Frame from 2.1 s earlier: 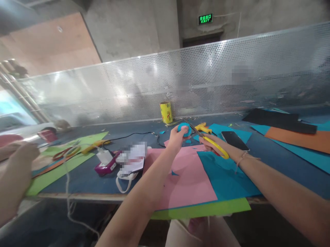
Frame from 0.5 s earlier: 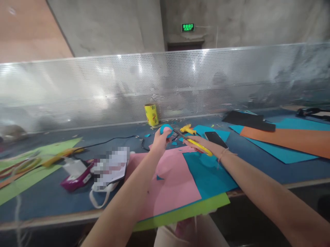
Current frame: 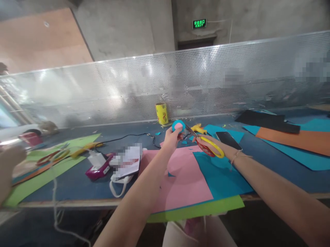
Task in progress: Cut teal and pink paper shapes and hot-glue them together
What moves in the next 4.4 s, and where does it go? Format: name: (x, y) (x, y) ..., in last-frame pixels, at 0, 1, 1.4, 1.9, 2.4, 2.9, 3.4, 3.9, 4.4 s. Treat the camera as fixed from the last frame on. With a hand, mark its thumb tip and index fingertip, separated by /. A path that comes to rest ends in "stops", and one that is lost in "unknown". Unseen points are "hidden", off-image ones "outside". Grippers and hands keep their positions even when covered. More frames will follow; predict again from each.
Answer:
right hand: (195, 139)/(197, 144) (193, 140)/(196, 146) (193, 140)/(197, 145) (192, 140)/(196, 144) (194, 138)/(196, 144) (194, 137)/(197, 145) (197, 132)/(197, 139) (193, 137)/(197, 143) (193, 138)/(199, 145)

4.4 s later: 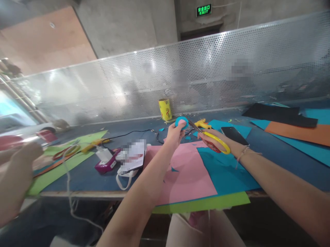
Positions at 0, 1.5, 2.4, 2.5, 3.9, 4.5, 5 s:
left hand: (187, 122)/(180, 127) (187, 123)/(183, 122) (188, 121)/(184, 123) (188, 121)/(184, 123) (191, 123)/(188, 125) (192, 124)/(189, 126) (193, 125)/(190, 127)

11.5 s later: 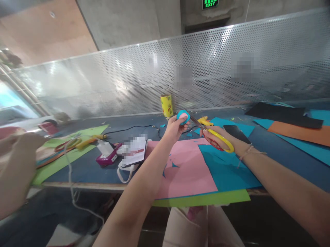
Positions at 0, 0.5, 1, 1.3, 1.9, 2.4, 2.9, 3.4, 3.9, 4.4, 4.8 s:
teal paper circle with pink center: (183, 116) (184, 117) (188, 121) (188, 121) (189, 121) (189, 121) (192, 124) (192, 123) (187, 122) (189, 124) (188, 122)
left hand: (189, 116)/(185, 118) (189, 117)/(186, 119) (193, 119)/(190, 121) (193, 120)/(190, 122) (194, 119)/(190, 123) (194, 120)/(190, 123) (197, 123)/(192, 126) (196, 123)/(192, 126) (192, 120)/(189, 123) (195, 123)/(190, 126) (194, 123)/(191, 123)
right hand: (200, 131)/(206, 138) (200, 132)/(205, 137) (201, 131)/(203, 138) (200, 130)/(204, 138) (200, 130)/(205, 138) (200, 128)/(200, 136) (202, 128)/(203, 138) (206, 123)/(204, 133) (200, 131)/(201, 137) (202, 129)/(202, 138) (204, 124)/(205, 133)

